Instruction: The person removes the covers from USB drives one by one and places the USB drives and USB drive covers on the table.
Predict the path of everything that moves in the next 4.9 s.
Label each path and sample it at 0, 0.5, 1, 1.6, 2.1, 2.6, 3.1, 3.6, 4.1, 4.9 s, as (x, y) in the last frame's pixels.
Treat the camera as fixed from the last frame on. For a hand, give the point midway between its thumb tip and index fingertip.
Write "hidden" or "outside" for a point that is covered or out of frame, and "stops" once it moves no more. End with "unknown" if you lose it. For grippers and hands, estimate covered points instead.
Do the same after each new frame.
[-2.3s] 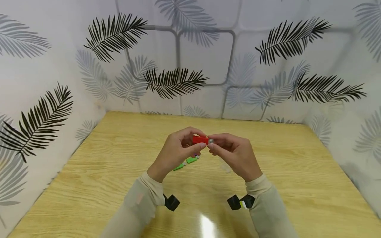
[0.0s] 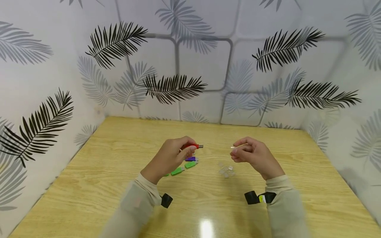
red USB drive: (193, 146) (196, 167) (195, 176) (196, 176) (193, 177) stops
clear USB drive cover: (233, 147) (234, 162) (233, 176) (232, 181) stops
green USB drive: hidden hidden (165, 170) (165, 170) (166, 171) (166, 173) (166, 158) (193, 149) (198, 157) (200, 158)
clear USB drive cover: hidden hidden (165, 164) (165, 164) (166, 162) (167, 159) (169, 157) (198, 146) (209, 156) (210, 157)
left hand: (198, 147) (198, 166) (194, 172) (194, 172) (181, 158) (169, 165) (169, 157) (195, 149) (204, 157) (206, 158)
right hand: (231, 147) (232, 158) (231, 173) (231, 176) (230, 167) (225, 154) (224, 155) (214, 152) (208, 152) (209, 154)

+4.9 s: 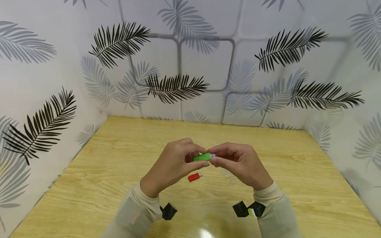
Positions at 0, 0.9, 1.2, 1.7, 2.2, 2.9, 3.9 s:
green USB drive: (202, 157) (203, 158) (204, 158) (196, 150) (190, 165) (183, 180) (183, 184)
clear USB drive cover: (213, 156) (213, 159) (215, 158) (232, 149) (231, 155) (234, 170) (237, 177)
left hand: (208, 157) (208, 157) (209, 157) (200, 150) (191, 165) (181, 174) (181, 180)
right hand: (211, 153) (212, 154) (214, 154) (232, 143) (229, 149) (233, 165) (236, 173)

